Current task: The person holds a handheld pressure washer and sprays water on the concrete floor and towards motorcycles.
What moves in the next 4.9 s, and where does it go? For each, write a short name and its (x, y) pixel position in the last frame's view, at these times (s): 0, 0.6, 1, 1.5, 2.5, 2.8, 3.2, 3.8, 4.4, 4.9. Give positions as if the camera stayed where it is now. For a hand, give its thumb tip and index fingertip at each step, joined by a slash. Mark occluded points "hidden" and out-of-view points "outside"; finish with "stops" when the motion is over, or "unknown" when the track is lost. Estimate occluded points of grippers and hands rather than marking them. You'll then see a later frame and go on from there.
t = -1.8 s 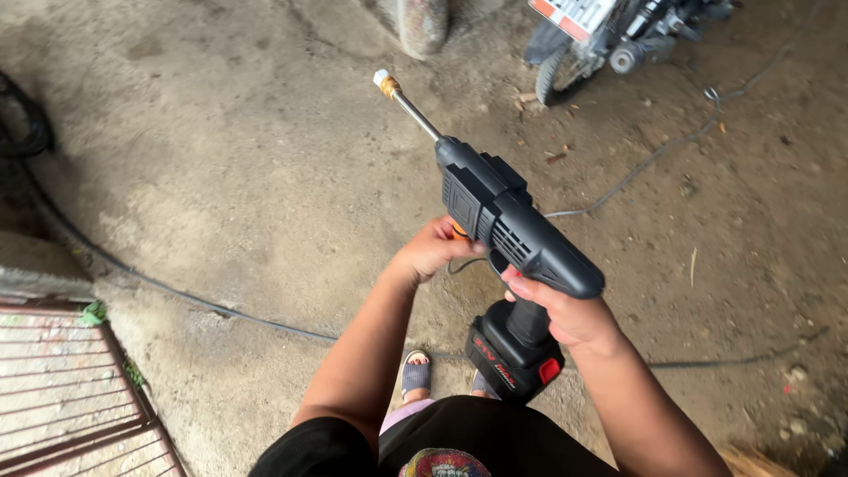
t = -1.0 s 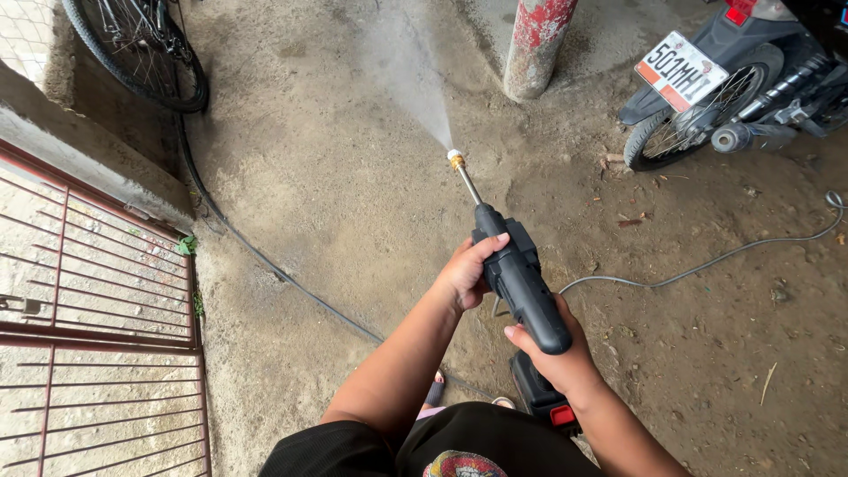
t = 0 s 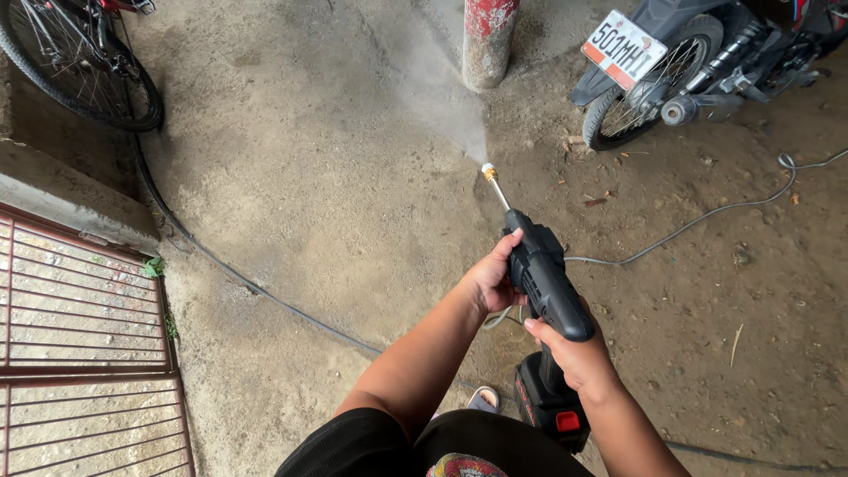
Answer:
black cordless pressure washer gun: (541, 269) (513, 213) (481, 175) (417, 131) (432, 111) (467, 125) (536, 134) (563, 124) (489, 86) (441, 53)
left hand: (519, 229)/(542, 251) (491, 172)/(513, 194) (462, 133)/(487, 156) (390, 93)/(418, 117) (415, 68)/(439, 101) (450, 85)/(472, 116) (522, 95)/(542, 124) (552, 88)/(568, 118) (467, 51)/(492, 77) (413, 26)/(440, 46)
right hand: (527, 322)/(539, 305) (500, 259)/(507, 246) (468, 219)/(477, 213) (411, 174)/(418, 168) (412, 145)/(426, 131) (449, 159)/(459, 149) (514, 168)/(524, 160) (540, 156)/(551, 147) (477, 118)/(483, 111) (439, 81)/(442, 76)

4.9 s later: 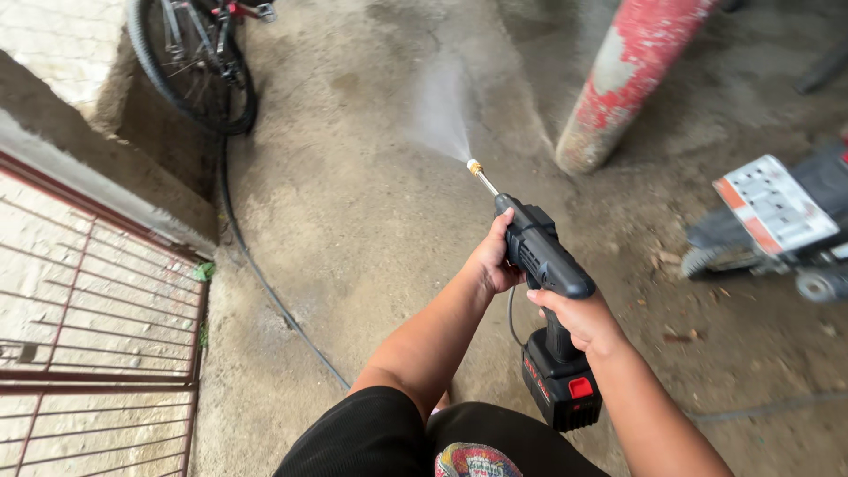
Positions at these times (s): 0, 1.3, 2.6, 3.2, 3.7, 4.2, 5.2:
black cordless pressure washer gun: (538, 249) (420, 113) (427, 22) (399, 12) (400, 6) (406, 7) outside
left hand: (509, 207)/(536, 229) (396, 93)/(420, 108) (410, 3)/(430, 19) outside/(403, 12) outside/(401, 9) outside/(404, 9) outside
right hand: (531, 293)/(534, 280) (421, 137)/(422, 131) (422, 42)/(425, 39) (392, 24)/(397, 18) (403, 15)/(405, 10) (410, 16)/(410, 10) outside

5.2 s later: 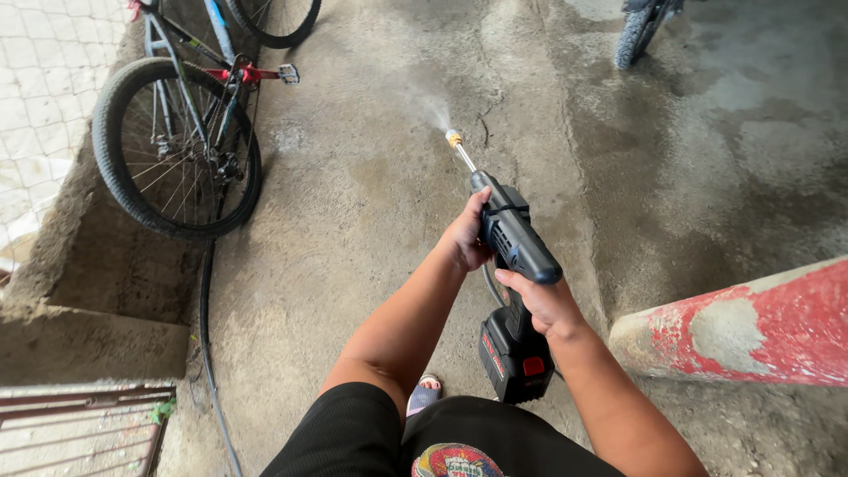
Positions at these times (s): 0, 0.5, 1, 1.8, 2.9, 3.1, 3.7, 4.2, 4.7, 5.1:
black cordless pressure washer gun: (513, 232) (513, 227) (519, 235) (543, 301) (556, 298) (559, 303) (557, 303) (589, 307) (579, 306) (576, 303)
left hand: (484, 187)/(509, 208) (491, 182)/(515, 208) (494, 184)/(522, 220) (486, 169)/(503, 185) (505, 163)/(514, 182) (507, 166)/(516, 182) (497, 164)/(517, 182) (535, 234)/(536, 255) (546, 261)/(565, 295) (548, 264)/(568, 303)
right hand: (500, 274)/(504, 252) (493, 269)/(500, 249) (496, 276)/(501, 259) (527, 362)/(547, 333) (540, 358)/(555, 322) (539, 360)/(558, 323) (538, 363)/(557, 338) (560, 364)/(579, 344) (538, 343)/(584, 304) (534, 336)/(578, 306)

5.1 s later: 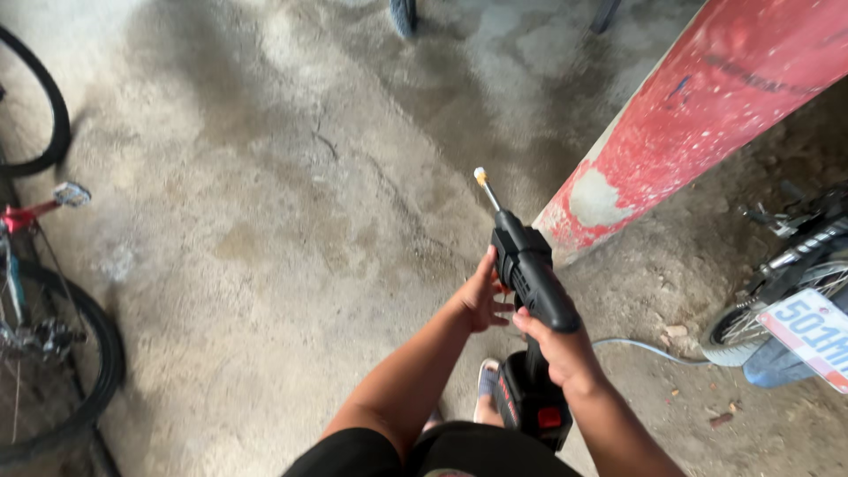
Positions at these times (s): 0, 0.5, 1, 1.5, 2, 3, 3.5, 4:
black cordless pressure washer gun: (529, 269) (545, 234) (557, 202) (533, 185) (494, 176) (491, 157) (481, 172) (474, 182)
left hand: (489, 247)/(515, 267) (513, 213)/(543, 234) (528, 181)/(545, 208) (513, 166)/(533, 193) (485, 157)/(494, 190) (487, 136)/(497, 170) (481, 152)/(482, 187) (476, 165)/(473, 199)
right hand: (518, 319)/(536, 274) (522, 272)/(536, 247) (534, 223)/(538, 216) (501, 199)/(512, 191) (453, 183)/(466, 180) (447, 156)/(459, 158) (435, 167)/(447, 169) (424, 178)/(436, 175)

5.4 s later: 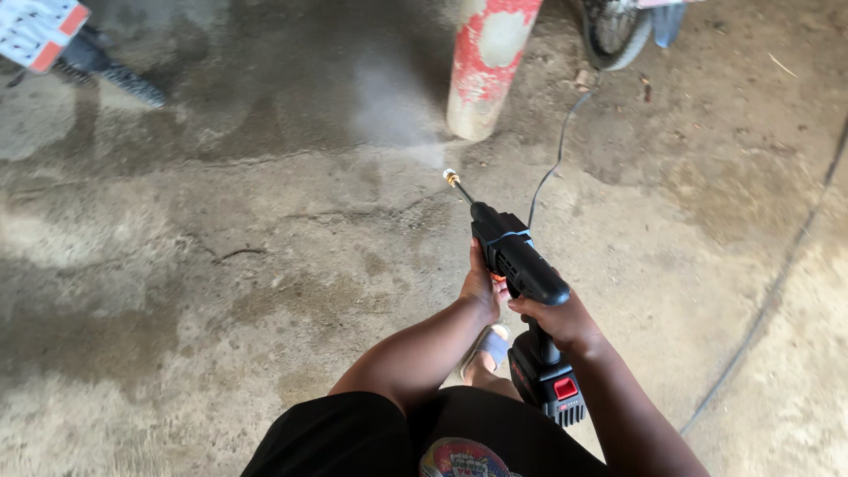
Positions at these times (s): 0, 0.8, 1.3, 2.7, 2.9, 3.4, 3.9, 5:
black cordless pressure washer gun: (513, 254) (649, 281) (751, 292) outside outside outside outside outside
thin grey water hose: (556, 162) (556, 162) (556, 162) (605, 222) (643, 241) (723, 230) (703, 234) (713, 164)
left hand: (471, 241)/(505, 252) (597, 261)/(624, 280) (642, 282)/(654, 306) (745, 308)/(722, 302) (774, 314)/(750, 304) outside outside (793, 295)/(779, 293)
right hand: (513, 304)/(518, 281) (657, 334)/(658, 313) (749, 350)/(752, 324) outside outside outside outside outside

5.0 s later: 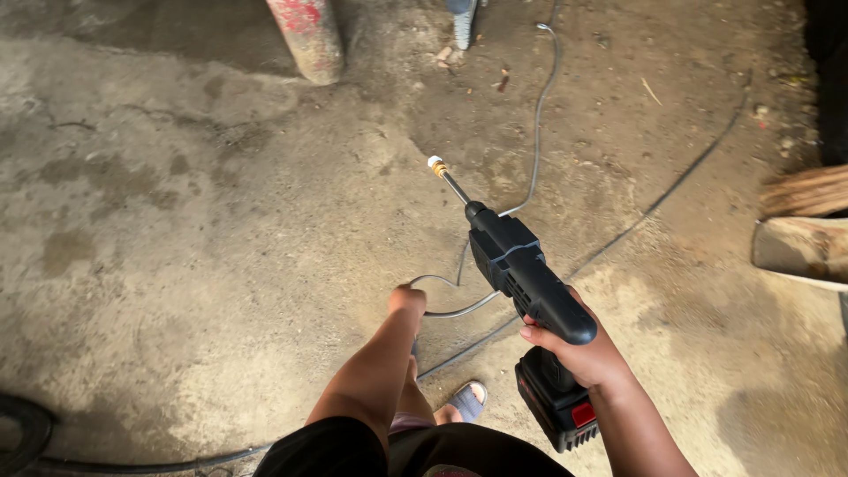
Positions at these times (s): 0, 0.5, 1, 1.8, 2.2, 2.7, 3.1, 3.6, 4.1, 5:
black cordless pressure washer gun: (519, 268) (455, 218) (409, 182) (615, 163) (671, 129) (634, 100) (596, 55) (586, 15) outside outside
thin grey water hose: (527, 199) (482, 165) (449, 139) (456, 184) (456, 167) (493, 146) (486, 130) (497, 76) (504, 56) (507, 60)
left hand: (421, 295)/(421, 293) (429, 257)/(433, 254) (407, 232)/(416, 226) (393, 293)/(393, 290) (458, 248)/(450, 244) (460, 169)/(450, 164) (461, 150)/(456, 150) (509, 99)/(502, 99) (515, 69)/(511, 72) (490, 40)/(486, 45)
right hand: (524, 331)/(534, 301) (454, 275)/(468, 250) (400, 234)/(419, 213) (605, 220)/(614, 204) (654, 190)/(667, 173) (621, 147)/(632, 134) (588, 94)/(599, 83) (587, 44)/(589, 38) (591, 10)/(597, 1) (565, 8)/(571, 7)

